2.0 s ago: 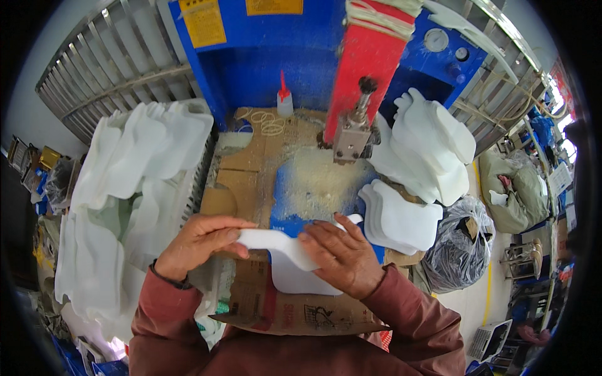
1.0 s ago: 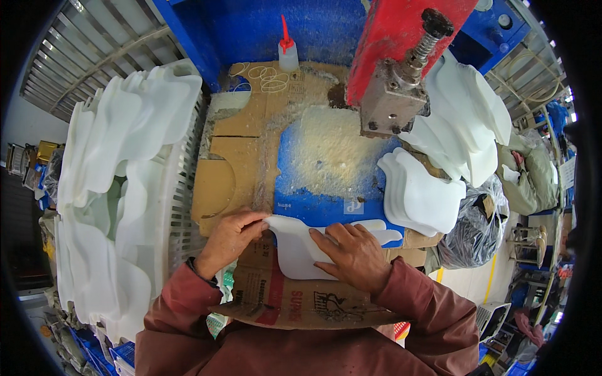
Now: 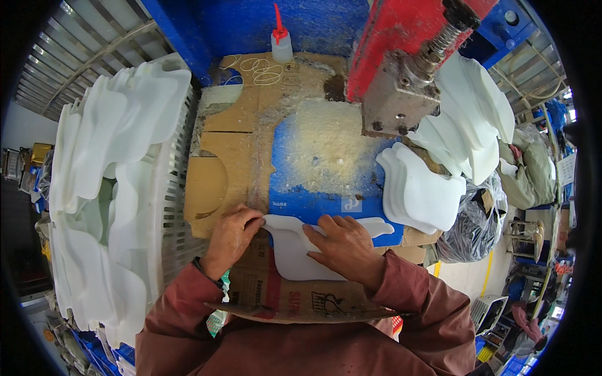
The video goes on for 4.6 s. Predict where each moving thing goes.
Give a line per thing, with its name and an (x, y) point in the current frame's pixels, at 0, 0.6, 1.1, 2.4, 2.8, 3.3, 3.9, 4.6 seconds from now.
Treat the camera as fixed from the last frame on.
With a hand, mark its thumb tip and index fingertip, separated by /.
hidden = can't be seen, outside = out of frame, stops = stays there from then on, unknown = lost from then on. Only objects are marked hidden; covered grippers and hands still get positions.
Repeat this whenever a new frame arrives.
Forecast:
narrow curved white foam strip: (309, 238) (312, 233) (329, 240) (324, 231) (321, 229) (321, 228) (321, 222) (329, 209)
wide white foam panel: (311, 258) (311, 258) (311, 258) (311, 258) (311, 258) (311, 258) (311, 258) (337, 238)
left hand: (261, 221)/(260, 216) (292, 225)/(299, 212) (294, 229)/(296, 220) (324, 248)/(341, 231) (324, 249)/(341, 230) (324, 247)/(339, 228) (329, 240)/(348, 223) (324, 217)/(335, 189)
right hand: (313, 255)/(306, 228) (312, 252)/(307, 228) (364, 242)/(363, 231) (367, 229)/(371, 222) (371, 226)/(375, 222) (373, 221)/(376, 217) (377, 217)/(385, 220) (378, 213)/(380, 196)

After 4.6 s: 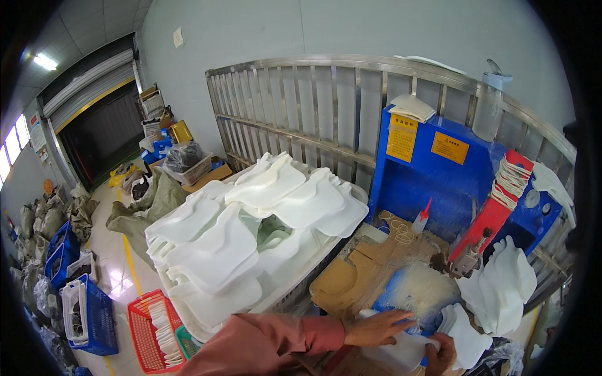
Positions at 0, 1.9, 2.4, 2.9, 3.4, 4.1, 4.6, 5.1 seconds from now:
wide white foam panel: (468, 338) (468, 338) (460, 345) (440, 343) (400, 325) (397, 310) (409, 305) (429, 306)
right hand: (427, 346)/(433, 337) (445, 365)/(454, 353) (448, 359)/(453, 347) (425, 369)/(436, 348) (432, 330)/(426, 323) (425, 309)/(420, 303) (437, 309)/(433, 304) (455, 309)/(453, 302)

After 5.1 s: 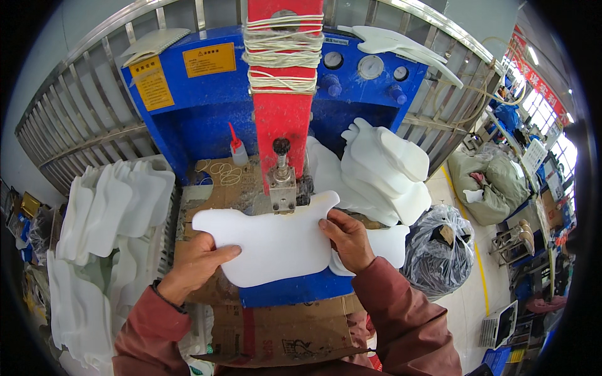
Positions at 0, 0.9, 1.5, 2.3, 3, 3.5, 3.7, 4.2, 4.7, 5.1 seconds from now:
wide white foam panel: (274, 245) (278, 237) (300, 241) (325, 253) (335, 261) (279, 297) (279, 298) stops
stack of narrow white foam strips: (404, 155) (404, 155) (404, 155) (404, 155) (404, 155) (404, 155) (404, 155) (404, 155) (404, 155) (391, 155)
left hand: (238, 248)/(241, 234) (236, 235)/(238, 224) (257, 239)/(257, 230) (285, 248)/(287, 231) (297, 254)/(299, 245) (243, 294)/(246, 289) (229, 302)/(231, 300) (220, 303)/(224, 298) (226, 306)/(231, 298) (229, 306)/(233, 297)
right hand: (321, 224)/(315, 216) (328, 218)/(321, 211) (350, 228)/(342, 223) (373, 242)/(366, 238) (381, 255)/(377, 255) (315, 285)/(319, 287) (318, 287)/(322, 287) (330, 297)/(329, 293) (430, 178)/(431, 171) (391, 154)/(396, 140)

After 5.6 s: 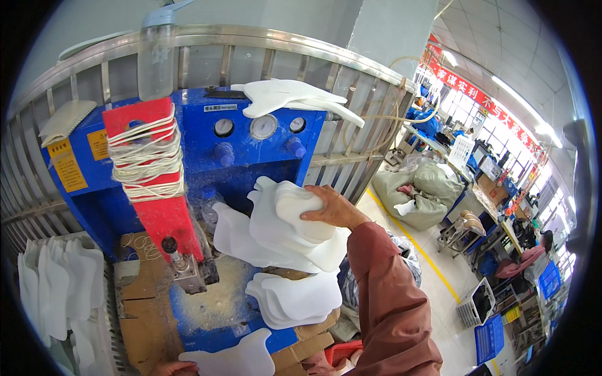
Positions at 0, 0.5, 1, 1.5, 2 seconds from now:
stack of narrow white foam strips: (303, 212) (310, 210) (307, 209) (325, 201) (312, 324)
left hand: (190, 373)/(193, 365) (191, 375)/(196, 366) (194, 375)/(198, 367) (194, 373)/(198, 365) (203, 367)/(194, 324)
right hand: (303, 219)/(305, 189) (307, 212)/(312, 192) (306, 215)/(313, 180) (338, 196)/(332, 182) (325, 324)/(311, 291)

